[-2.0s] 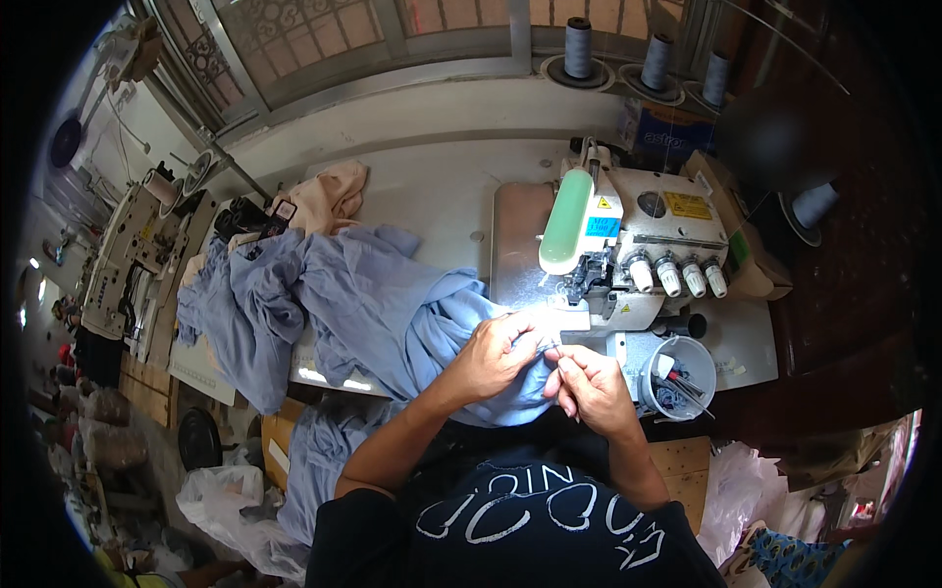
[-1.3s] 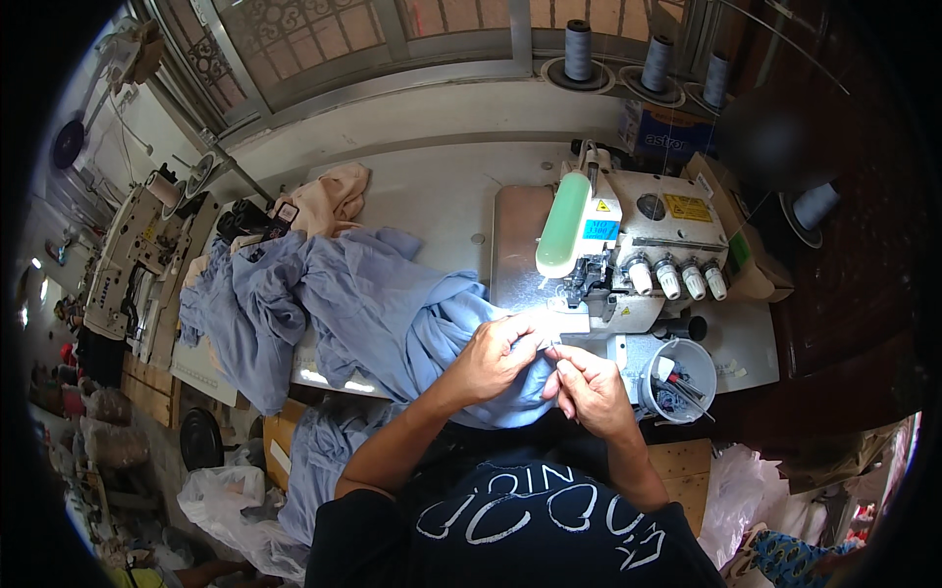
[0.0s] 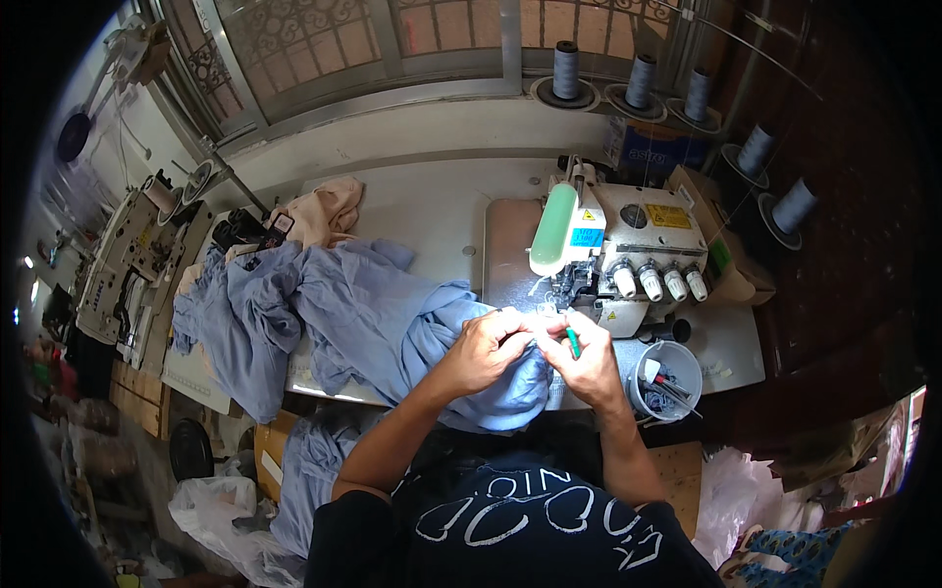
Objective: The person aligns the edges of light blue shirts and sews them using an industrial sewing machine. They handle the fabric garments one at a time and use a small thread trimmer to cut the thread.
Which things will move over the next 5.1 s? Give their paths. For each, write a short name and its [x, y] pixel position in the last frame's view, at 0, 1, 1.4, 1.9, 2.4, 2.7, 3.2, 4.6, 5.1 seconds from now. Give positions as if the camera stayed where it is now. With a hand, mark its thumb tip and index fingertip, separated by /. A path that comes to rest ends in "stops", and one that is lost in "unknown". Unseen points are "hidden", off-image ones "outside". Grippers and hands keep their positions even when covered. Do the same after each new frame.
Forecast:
green-handled seam ripper: [573, 343] hidden hidden hidden [601, 350] [570, 330] [585, 324] [583, 322] [580, 358]
left hand: [527, 338]/[526, 336] [527, 331]/[527, 331] [526, 330]/[533, 333] [526, 329]/[535, 331] [528, 338]/[528, 337] [535, 332]/[532, 329] [542, 315]/[540, 306] [541, 292]/[536, 285] [536, 349]/[553, 327]
right hand: [542, 341]/[547, 329] [560, 357]/[548, 361] [545, 356]/[524, 352] [548, 352]/[528, 349] [599, 329]/[585, 331] [553, 331]/[552, 330] [573, 325]/[583, 335] [571, 314]/[576, 321] [561, 356]/[559, 363]

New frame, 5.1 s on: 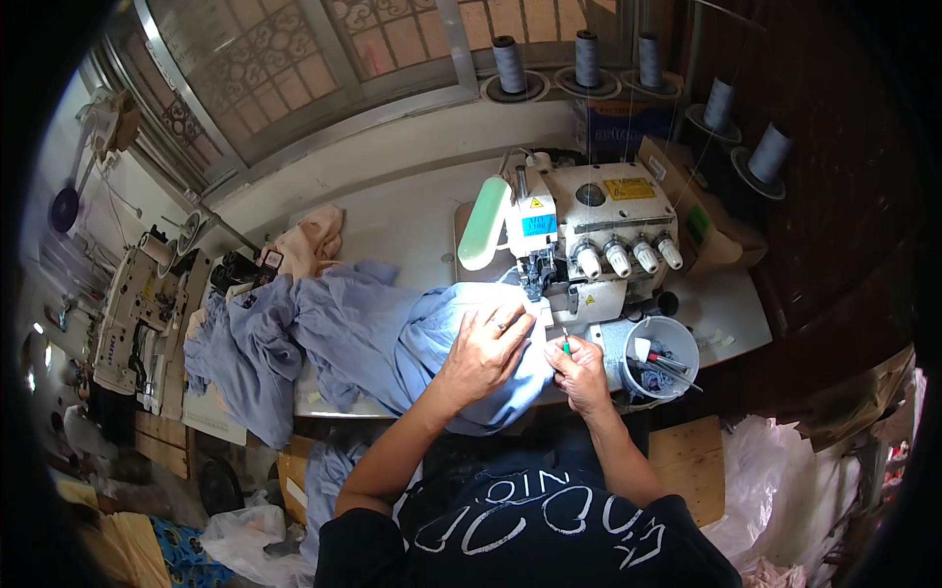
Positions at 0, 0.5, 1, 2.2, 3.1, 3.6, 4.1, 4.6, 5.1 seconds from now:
green-handled seam ripper: [567, 345] [536, 360] [533, 364] [519, 341] [560, 305] [554, 310] [559, 302] hidden hidden
left hand: [519, 342]/[531, 318] [526, 346]/[509, 343] [508, 331]/[502, 340] [496, 294]/[507, 290] [514, 302]/[514, 289] [517, 302]/[518, 291] [527, 304]/[525, 287] [513, 344]/[527, 320] [517, 357]/[536, 328]
right hand: [547, 346]/[546, 353] [512, 367]/[514, 361] [507, 374]/[512, 373] [502, 344]/[488, 306] [545, 295]/[540, 295] [538, 298]/[536, 294] [546, 291]/[543, 290] [555, 319]/[543, 312] [568, 337]/[549, 319]

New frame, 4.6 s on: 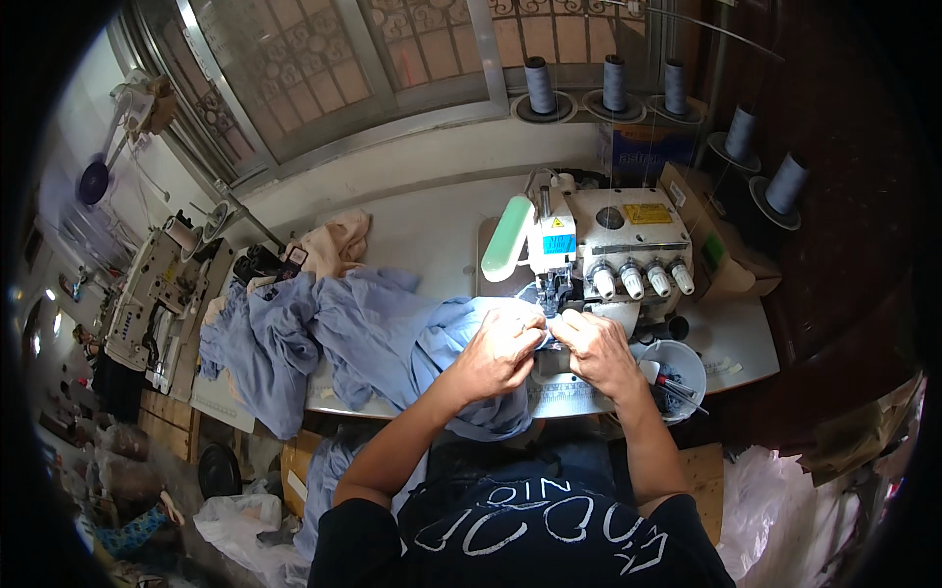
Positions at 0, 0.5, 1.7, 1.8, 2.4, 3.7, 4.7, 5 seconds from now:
green-handled seam ripper: hidden hidden [574, 368] [579, 371] [574, 381] [581, 364] [559, 358] [558, 347]
left hand: [526, 360]/[541, 338] [529, 373]/[550, 346] [550, 377]/[547, 347] [546, 374]/[545, 344] [545, 379]/[553, 339] [535, 369]/[539, 341] [519, 327]/[516, 330] [521, 302]/[520, 308]
right hand: [569, 339]/[557, 331] [580, 357]/[562, 338] [574, 365]/[554, 335] [580, 366]/[559, 339] [576, 379]/[562, 343] [552, 363]/[556, 371] [536, 345]/[539, 337] [495, 348]/[496, 327]

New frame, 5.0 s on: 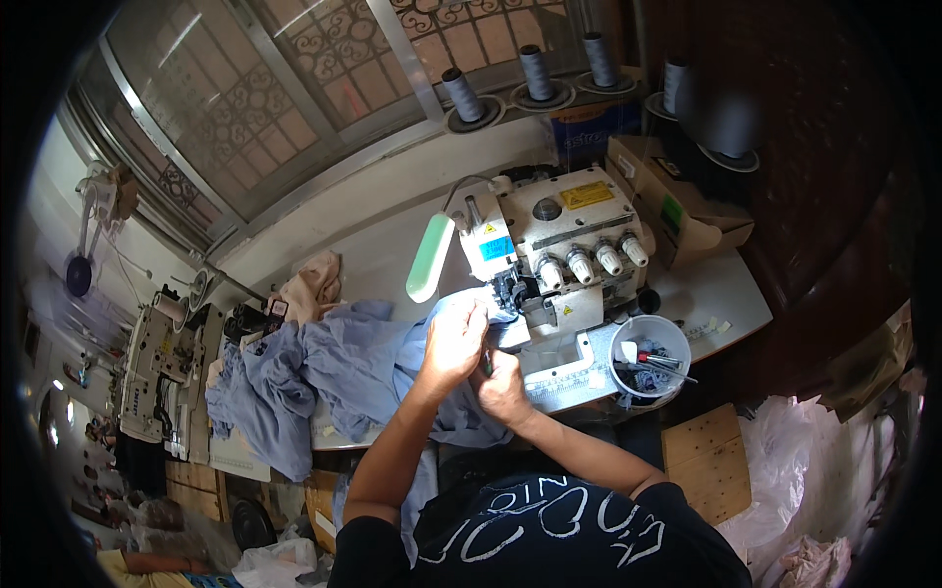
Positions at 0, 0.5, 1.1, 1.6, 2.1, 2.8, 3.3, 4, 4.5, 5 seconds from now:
green-handled seam ripper: [529, 346] [520, 327] [555, 381] [555, 373] [558, 371] [555, 364] [548, 358] [549, 372] [654, 354] [655, 358]
left hand: [483, 310]/[485, 315] [493, 328]/[497, 313] [518, 375]/[519, 340] [520, 376]/[519, 334] [516, 383]/[518, 346] [508, 375]/[511, 339] [509, 367]/[503, 325] [475, 329]/[495, 305] [477, 350]/[472, 316] [479, 360]/[471, 330]
right hand: [468, 358]/[466, 339] [509, 322]/[501, 310] [544, 371]/[531, 359] [543, 362]/[531, 352] [542, 362]/[530, 351] [542, 352]/[531, 342] [540, 350]/[524, 336] [538, 370]/[533, 342] [677, 356]/[671, 341] [670, 371]/[667, 363]

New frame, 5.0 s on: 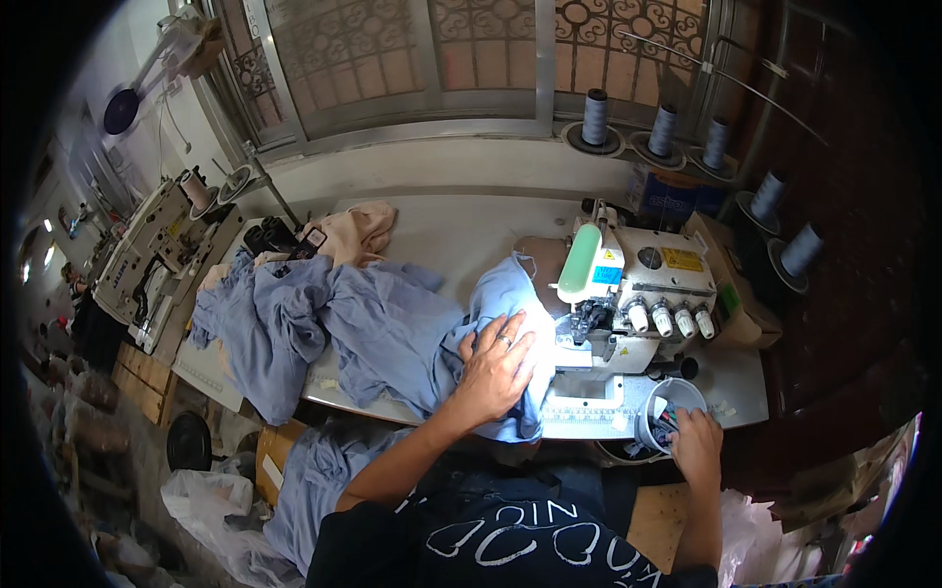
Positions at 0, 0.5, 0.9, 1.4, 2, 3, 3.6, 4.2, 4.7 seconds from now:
green-handled seam ripper: [670, 419] [672, 408] [670, 406] [670, 393] hidden hidden hidden [676, 416] [676, 416]
red thread trimmer: hidden hidden hidden hidden [681, 406] hidden hidden [590, 369] [572, 403]
left hand: [529, 368]/[531, 337] [531, 362]/[531, 335] [534, 353]/[533, 334] [533, 356]/[533, 336] [540, 352]/[540, 335] [539, 342]/[541, 328] [536, 420]/[546, 403] [543, 327]/[536, 314] [542, 361]/[536, 330]
right hand: [679, 434]/[679, 427] [683, 431]/[682, 431] [685, 419]/[684, 413] [682, 415]/[680, 414] [689, 415]/[691, 404] [570, 331]/[577, 327] [599, 367]/[619, 371] [573, 360]/[577, 365] [576, 384]/[555, 399]

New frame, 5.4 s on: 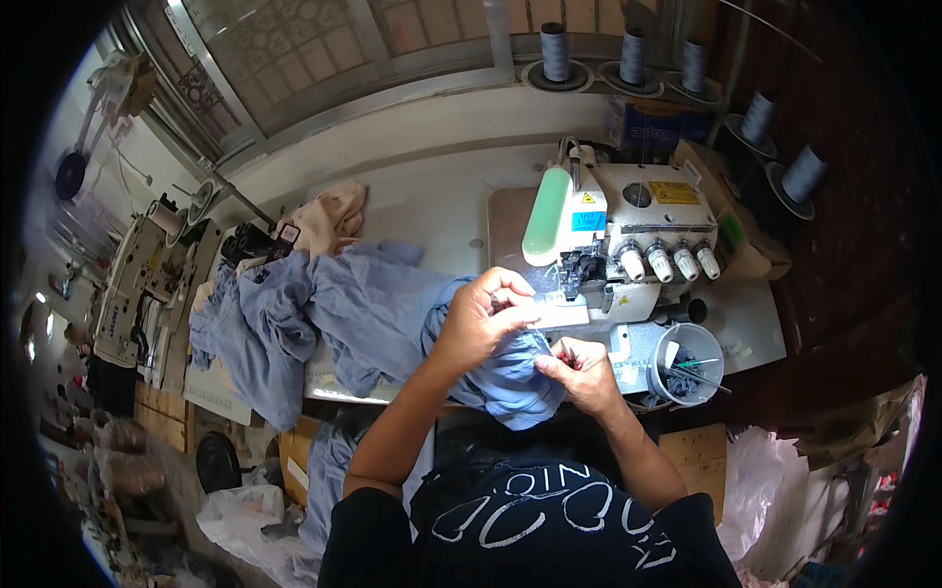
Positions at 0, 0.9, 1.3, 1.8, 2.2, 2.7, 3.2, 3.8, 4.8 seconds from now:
light blue shirt: [417, 318] [404, 319] [404, 324] [412, 322] [408, 318] [398, 322] [387, 330] [405, 332] [383, 331]
red thread trimmer: [568, 357] hidden hidden [602, 359] [554, 368] [516, 367] [485, 325] [473, 354] [485, 341]
left hand: [534, 317]/[529, 299] [568, 331]/[572, 306] [608, 367]/[624, 345] [458, 354]/[457, 344] [493, 348]/[492, 341] [396, 359]/[397, 354] [375, 353]/[373, 352] [397, 296]/[402, 293] [421, 305]/[424, 300]
right hand: [539, 361]/[544, 368] [556, 336]/[557, 329] [597, 415]/[601, 397] [572, 363]/[586, 348] [535, 367]/[539, 361] [496, 367]/[491, 359] [470, 326]/[450, 318] [451, 356]/[457, 342] [463, 338]/[476, 336]

